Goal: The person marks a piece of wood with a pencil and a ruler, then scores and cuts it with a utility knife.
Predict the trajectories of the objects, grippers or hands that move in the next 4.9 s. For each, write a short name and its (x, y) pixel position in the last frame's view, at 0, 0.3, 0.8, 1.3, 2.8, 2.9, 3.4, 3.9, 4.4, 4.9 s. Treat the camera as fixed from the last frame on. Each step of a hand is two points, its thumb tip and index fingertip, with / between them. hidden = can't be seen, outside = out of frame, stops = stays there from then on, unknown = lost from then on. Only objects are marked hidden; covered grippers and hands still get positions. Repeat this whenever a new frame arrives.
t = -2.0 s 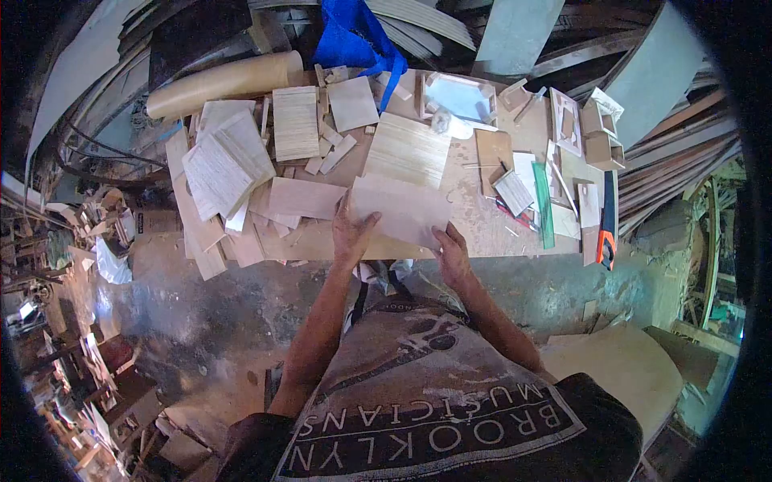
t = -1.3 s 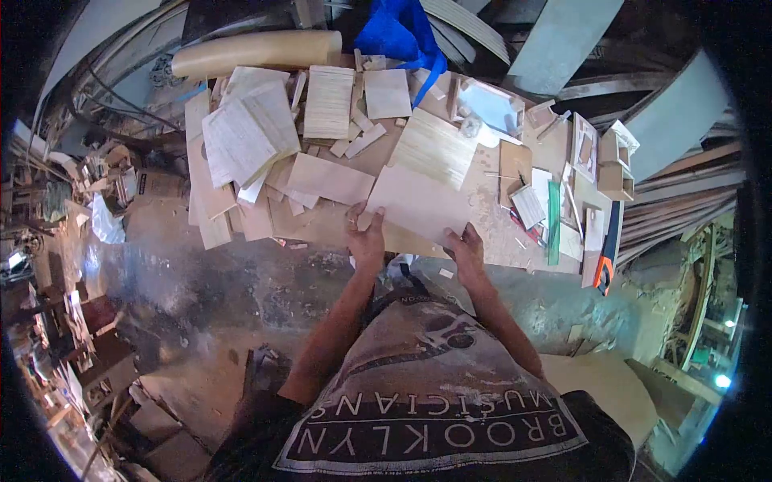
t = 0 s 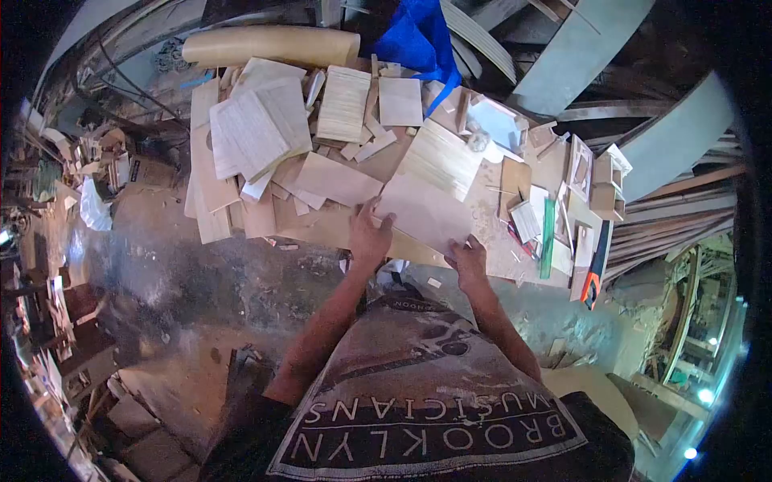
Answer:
thin rectangular plywood sheet: (425, 213) (426, 213) (428, 215) (426, 215) (420, 212) (422, 212) (425, 213) (444, 219) stops
left hand: (387, 217)/(372, 202) (395, 216)/(391, 174) (393, 215)/(389, 175) (392, 217)/(385, 184) (388, 211)/(377, 198) (385, 207)/(374, 193) (384, 207)/(378, 195) (429, 238)/(433, 204) (437, 245)/(447, 209) (443, 252)/(454, 207)
right hand: (450, 242)/(454, 234) (452, 242)/(460, 231) (450, 244)/(458, 231) (448, 243)/(457, 230) (433, 253)/(433, 222) (434, 253)/(434, 222) (440, 251)/(440, 224) (465, 247)/(472, 226) (463, 231)/(463, 223) (521, 228)/(543, 213)

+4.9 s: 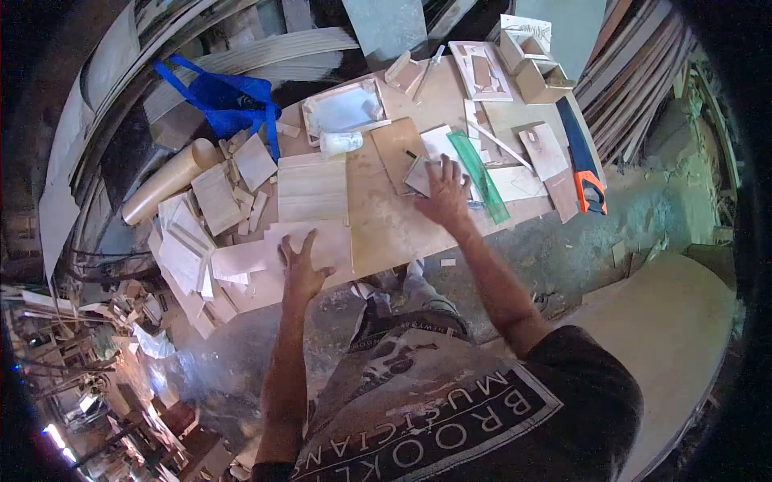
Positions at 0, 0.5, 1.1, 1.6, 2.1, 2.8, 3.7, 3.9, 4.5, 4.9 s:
dark pencil: (411, 154) (423, 160) (353, 248) (362, 259) (362, 242) (368, 258) (369, 237) (374, 242) (348, 279) (334, 272)
grey block with blue edge: (425, 176) (459, 151) stops
left hand: (332, 273)/(312, 231) (333, 271)/(320, 231) (332, 272)/(329, 231) (334, 271)/(330, 228) (334, 270)/(329, 227) (335, 268)/(329, 227) (326, 270)/(331, 234) (297, 259)/(330, 249) (290, 256)/(332, 261) (286, 256)/(332, 268)
right hand: (415, 195)/(431, 161) (432, 171)/(434, 160) (359, 258)/(353, 249) (364, 267)/(360, 257) (364, 255)/(357, 242) (373, 273)/(370, 262) (338, 255)/(368, 245) (338, 257)/(374, 251) (337, 290)/(349, 280) (325, 278)/(337, 272)

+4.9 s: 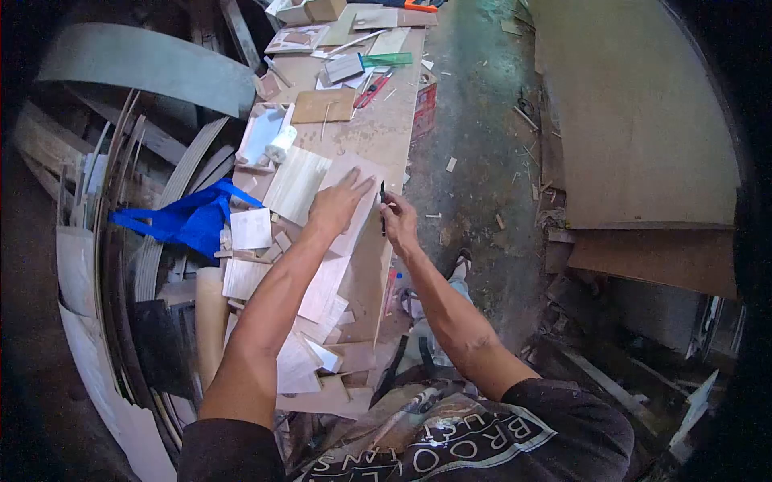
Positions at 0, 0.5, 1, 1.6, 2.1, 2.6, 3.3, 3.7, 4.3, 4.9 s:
dark pencil: (382, 205) (370, 241) (365, 258) (362, 237) (360, 233) (411, 169) (363, 231) (414, 165) (380, 208) (393, 193)
left hand: (336, 222)/(368, 180) (340, 209)/(371, 180) (337, 225)/(371, 180) (337, 220)/(371, 178) (340, 211)/(370, 175) (340, 211)/(370, 179) (343, 207)/(369, 176) (343, 206)/(369, 179) (338, 212)/(369, 179) (339, 212)/(371, 179)
right hand: (380, 206)/(381, 194) (376, 252)/(369, 237) (381, 269)/(369, 257) (374, 236)/(367, 231) (372, 228)/(364, 224) (415, 174)/(412, 167) (377, 229)/(367, 222) (414, 167)/(411, 162) (380, 210)/(379, 206) (394, 204)/(392, 202)

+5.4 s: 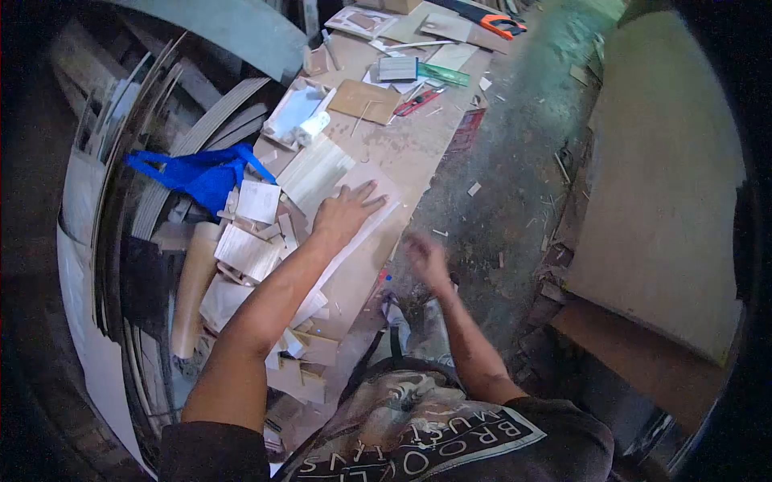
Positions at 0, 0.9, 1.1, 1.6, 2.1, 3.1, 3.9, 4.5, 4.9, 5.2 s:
dark pencil: (405, 207) (408, 193) (412, 200) (414, 170) (393, 170) (366, 171) (365, 153) (359, 153) (357, 156) (373, 154)
left hand: (348, 215)/(381, 198) (354, 212)/(385, 196) (353, 213)/(384, 196) (354, 212)/(382, 196) (328, 232)/(326, 208) (328, 228)/(316, 228) (326, 225)/(313, 234) (331, 225)/(312, 236) (364, 199)/(318, 228) (366, 197)/(320, 226)
right hand: (409, 248)/(408, 239) (404, 197)/(394, 191) (418, 205)/(409, 200) (402, 181)/(401, 182) (384, 185)/(388, 187) (386, 187)/(352, 166) (371, 172)/(365, 168) (363, 175)/(369, 169) (363, 169)/(366, 166) (380, 153)/(371, 160)

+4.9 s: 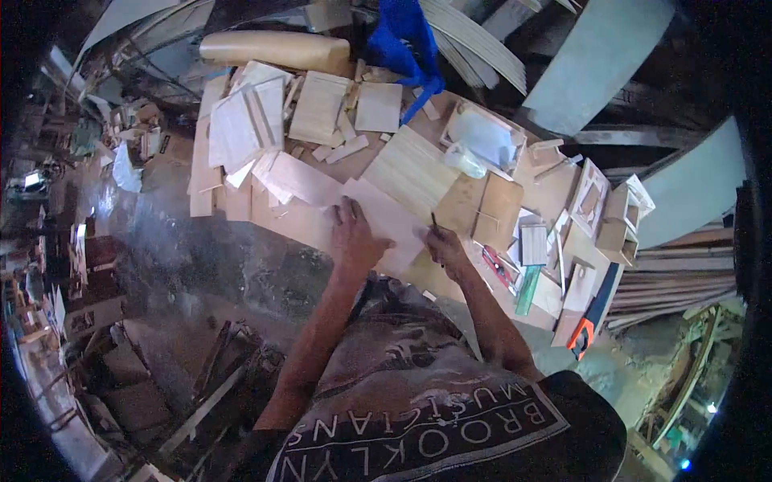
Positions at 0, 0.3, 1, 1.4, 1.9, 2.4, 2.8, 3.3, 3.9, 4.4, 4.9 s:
dark pencil: (435, 225) (438, 240) (440, 244) (429, 235) (444, 206) (376, 181) (379, 184) (402, 192) (449, 235) (436, 250) (425, 262)
right hand: (421, 235)/(426, 235) (439, 249)/(433, 238) (439, 252)/(432, 241) (427, 243)/(422, 234) (448, 213)/(441, 201) (370, 195)/(359, 190) (376, 196)/(363, 190) (401, 199)/(400, 199) (433, 240)/(436, 238) (421, 251)/(426, 249) (411, 256)/(412, 257)

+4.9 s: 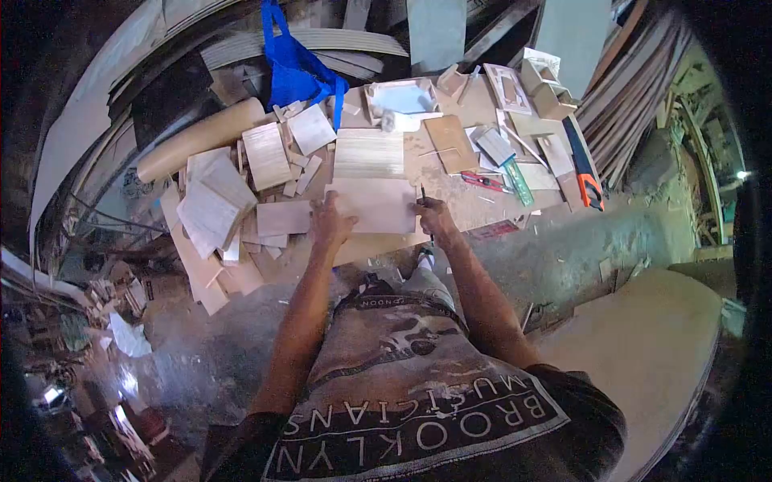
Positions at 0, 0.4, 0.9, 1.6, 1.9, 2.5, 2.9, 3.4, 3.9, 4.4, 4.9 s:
thin rectangular plywood sheet: (372, 206) (370, 205) (358, 211) (399, 209) (464, 215) (499, 218) (468, 218) (467, 204) (461, 215) (444, 179) (450, 197)
dark pencil: (425, 205) (425, 200) (436, 230) (486, 249) (531, 251) (539, 256) (496, 210) (492, 174) (497, 176) (504, 218) (545, 242)
red utility knife: (484, 181) (484, 181) (484, 181) (484, 181) (484, 181) (484, 181) (484, 181) (478, 170) (501, 168) stops
left hand: (354, 219)/(334, 194) (354, 219)/(331, 193) (308, 219)/(300, 202) (316, 228)/(315, 207) (396, 229)/(390, 208) (472, 213)/(458, 205) (453, 191)/(433, 187) (463, 176)/(441, 165) (450, 189)/(428, 182) (447, 146)/(439, 133) (471, 174)/(464, 172)
right hand: (411, 207)/(413, 210) (411, 205)/(413, 209) (425, 225)/(420, 212) (475, 234)/(469, 212) (519, 244)/(518, 223) (533, 255)/(531, 237) (496, 221)/(496, 201) (490, 180)/(494, 168) (495, 173)/(499, 167) (501, 223)/(501, 222) (540, 243)/(540, 246)

